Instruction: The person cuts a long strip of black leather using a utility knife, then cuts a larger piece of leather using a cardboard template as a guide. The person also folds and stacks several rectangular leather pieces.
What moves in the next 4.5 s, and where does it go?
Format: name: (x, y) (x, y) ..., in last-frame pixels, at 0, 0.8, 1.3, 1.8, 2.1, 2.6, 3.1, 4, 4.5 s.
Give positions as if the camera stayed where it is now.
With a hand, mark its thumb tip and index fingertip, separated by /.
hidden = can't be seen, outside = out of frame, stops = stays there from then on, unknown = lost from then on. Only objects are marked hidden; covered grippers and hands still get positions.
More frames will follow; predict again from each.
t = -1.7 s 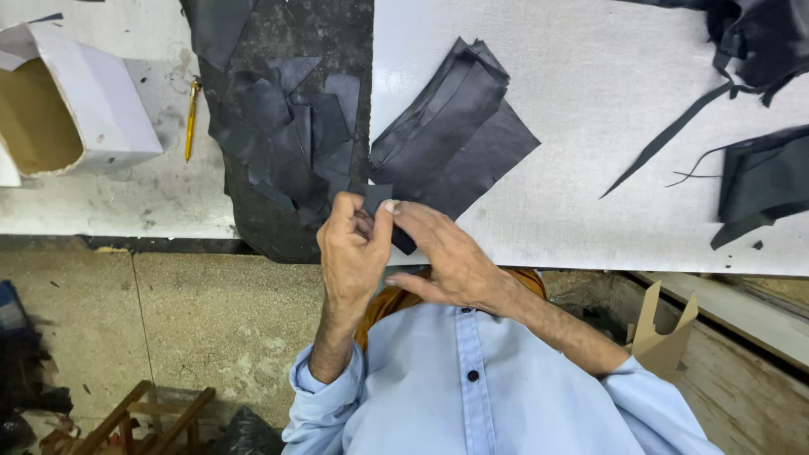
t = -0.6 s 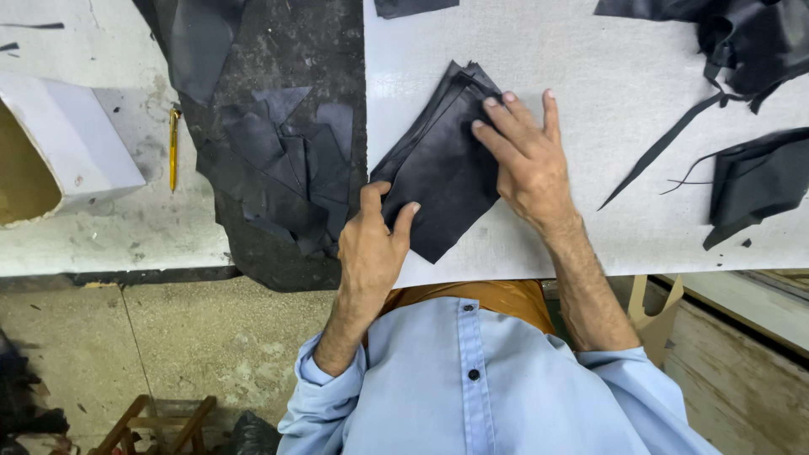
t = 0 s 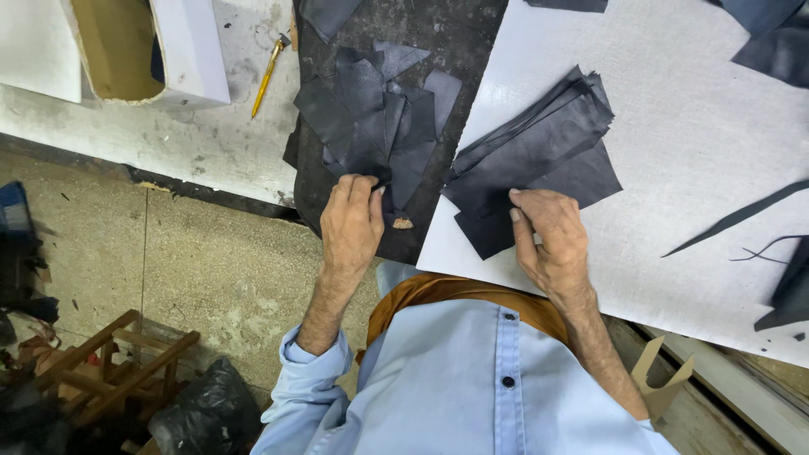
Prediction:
black leather strip piece: (335, 126) (533, 199) (558, 151) (558, 151) hidden hidden hidden hidden hidden
black leather strip piece: (360, 95) (360, 95) (362, 106) (494, 225) (528, 181) (528, 151) (528, 151) hidden hidden
black leather strip piece: hidden hidden hidden (359, 117) (359, 117) (359, 117) (329, 105) (532, 140) (532, 140)
blue-grey and black leather offcuts: (393, 107) (393, 107) (393, 107) (393, 107) (393, 107) (393, 107) (393, 107) (380, 103) (383, 13)
left hand: (381, 191)/(372, 178) (463, 218)/(459, 207) (381, 143)/(346, 135) (479, 235)/(484, 205) (481, 214)/(473, 198) (358, 133)/(325, 122) (334, 123)/(317, 131) (382, 143)/(352, 122) outside
right hand: (514, 212)/(513, 198) (553, 182)/(556, 164) (539, 180)/(568, 153) (517, 216)/(507, 186) (562, 161)/(580, 139) (551, 170)/(588, 141) (505, 202)/(516, 180) (552, 131)/(631, 94) (546, 187)/(574, 166)

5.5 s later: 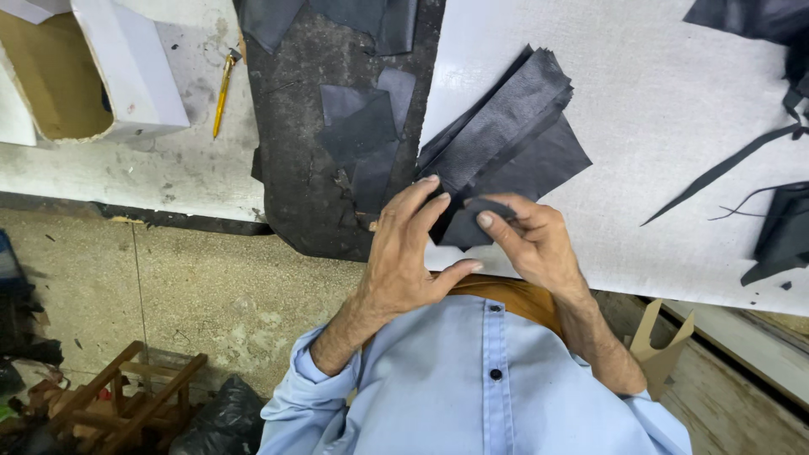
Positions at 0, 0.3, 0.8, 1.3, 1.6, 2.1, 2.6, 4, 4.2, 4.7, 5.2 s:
black leather strip piece: (473, 224) (495, 203) (516, 201) (495, 128) (498, 130) (498, 130) hidden hidden hidden hidden hidden
black leather strip piece: (358, 124) (358, 124) (358, 124) (358, 124) (358, 124) (364, 177) (483, 152) (494, 131) (494, 131) (494, 131) hidden
black leather strip piece: (269, 20) (269, 20) (269, 20) (269, 20) (269, 20) (269, 20) (269, 20) outside outside (448, 209) (485, 130)
left hand: (473, 259)/(449, 213) (471, 250)/(457, 214) (458, 224)/(461, 214) (431, 193)/(440, 179) (345, 153)/(312, 131) (371, 216)/(372, 202) (422, 213)/(431, 201) outside (240, 17)/(226, 12) (408, 216)/(401, 211) (438, 188)/(401, 175)
right hand: (484, 219)/(474, 204) (527, 198)/(524, 182) (570, 183)/(568, 169) (579, 92)/(544, 85) (586, 150)/(573, 136) (472, 232)/(482, 188) (531, 154)/(522, 149) (524, 180)/(522, 167) (508, 189)/(517, 167) (496, 205)/(493, 190) (513, 107)/(562, 50)

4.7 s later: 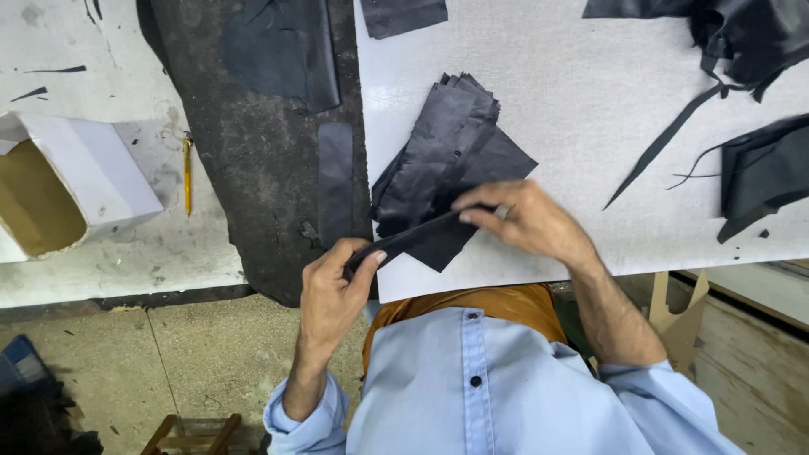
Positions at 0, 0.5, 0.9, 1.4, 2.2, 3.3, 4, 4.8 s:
stack of black leather rectangles: (435, 154) (435, 154) (419, 173) (445, 99) outside hidden hidden hidden
wide black leather rectangle: (487, 174) (487, 174) (487, 174) (487, 174) (487, 174) (487, 174) (487, 174) (472, 157)
black leather strip piece: (411, 238) (429, 156) (419, 179) hidden hidden hidden hidden hidden
flat pile of black leather panels: (404, 16) (404, 16) (404, 16) (404, 16) (414, 66) hidden hidden hidden
left hand: (378, 251)/(372, 246) (405, 215)/(368, 211) (421, 210)/(369, 151) (429, 156)/(418, 139) (384, 27)/outside (392, 81)/(381, 65) (390, 55)/(378, 43) (466, 191)/(450, 158)
right hand: (461, 220)/(455, 206) (455, 125)/(486, 64) (449, 159)/(456, 130) (452, 81)/(452, 25) outside/(420, 2) unknown

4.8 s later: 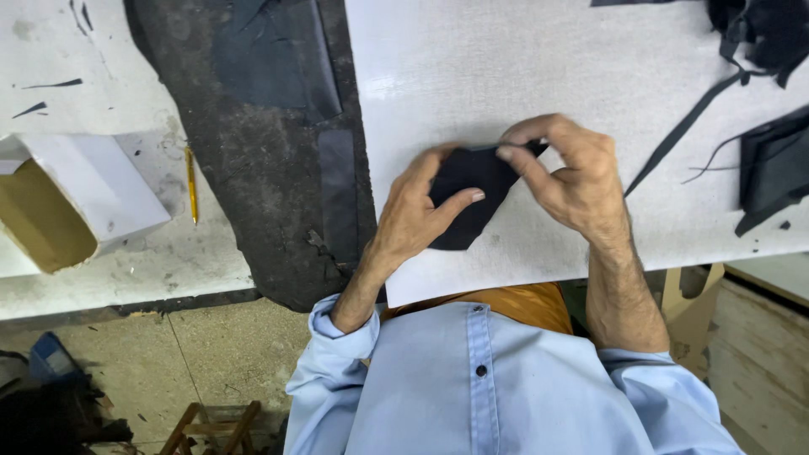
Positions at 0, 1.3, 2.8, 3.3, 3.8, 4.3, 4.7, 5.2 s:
right hand: (511, 149)/(518, 138) (508, 141)/(514, 130) (550, 177)/(574, 155) (544, 180)/(566, 156) (538, 183)/(559, 157) (533, 183)/(553, 155) (536, 183)/(556, 157) (560, 210)/(589, 178)

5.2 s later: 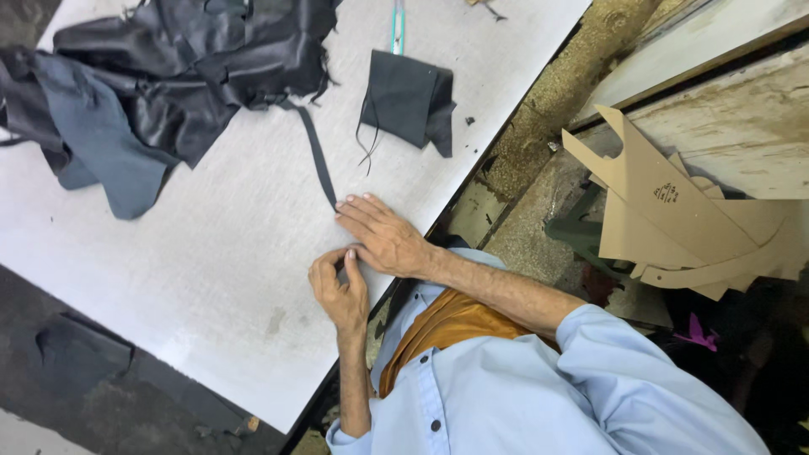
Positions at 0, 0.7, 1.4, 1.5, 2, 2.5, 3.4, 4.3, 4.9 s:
folded dark leather scrap: (407, 99) (358, 190) outside outside outside stops
large black leather piece with thin tail: (284, 44) (284, 44) (284, 44) (284, 44) (289, 3) (311, 53) (313, 104) (241, 153) (297, 236)
teal utility knife: (397, 27) (397, 27) (397, 27) (397, 27) (397, 27) (402, 71) (373, 69) (373, 167) (356, 202)
left hand: (351, 255)/(345, 254) (376, 238)/(364, 216) (342, 186)/(311, 181) (331, 190)/(300, 189) (360, 231)/(355, 229) (329, 373)/(329, 383) (311, 243)/(305, 229) (135, 379)/(129, 363) (355, 244)/(333, 225)
right hand: (354, 248)/(341, 217) (404, 218)/(386, 206) (436, 16)/outside (443, 3)/outside outside (426, 82)/(414, 68) (360, 81)/(369, 72) (357, 183)/(378, 193) (362, 188)/(347, 175)

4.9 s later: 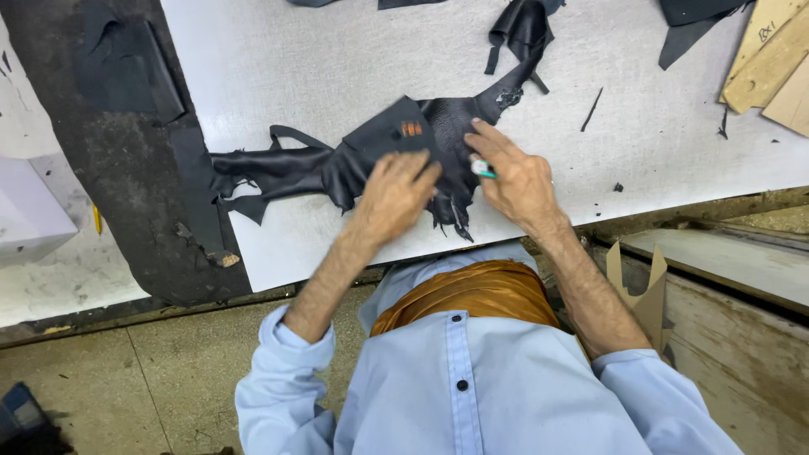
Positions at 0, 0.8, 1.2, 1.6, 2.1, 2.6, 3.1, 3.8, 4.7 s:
large black leather piece with thin tail: (417, 152) (398, 136) (424, 142) (417, 143) (417, 143) (417, 143) (417, 143) (400, 177) (396, 187)
teal utility knife: (482, 168) (515, 95) (517, 115) (552, 168) (782, 121) (662, 127) (533, 134) (489, 204) (488, 207)
cardboard template marked 2XL: (790, 99) (790, 99) (790, 99) (790, 99) (800, 72) (794, 116) (436, 135) (417, 135) (417, 139)
left hand: (428, 192)/(426, 161) (517, 194)/(476, 123) (427, 139)/(376, 80) (444, 181)/(402, 115) (457, 189)/(413, 122) (393, 187)/(333, 148) (352, 168)/(340, 151) (352, 161)/(344, 149) (352, 172)/(346, 162)
right hand: (481, 156)/(479, 135) (505, 97)/(520, 97) (511, 111)/(526, 93) (538, 158)/(562, 137) (721, 117)/(779, 131) (779, 148)/outside (506, 139)/(508, 128) (490, 207)/(478, 187) (491, 213)/(491, 208)

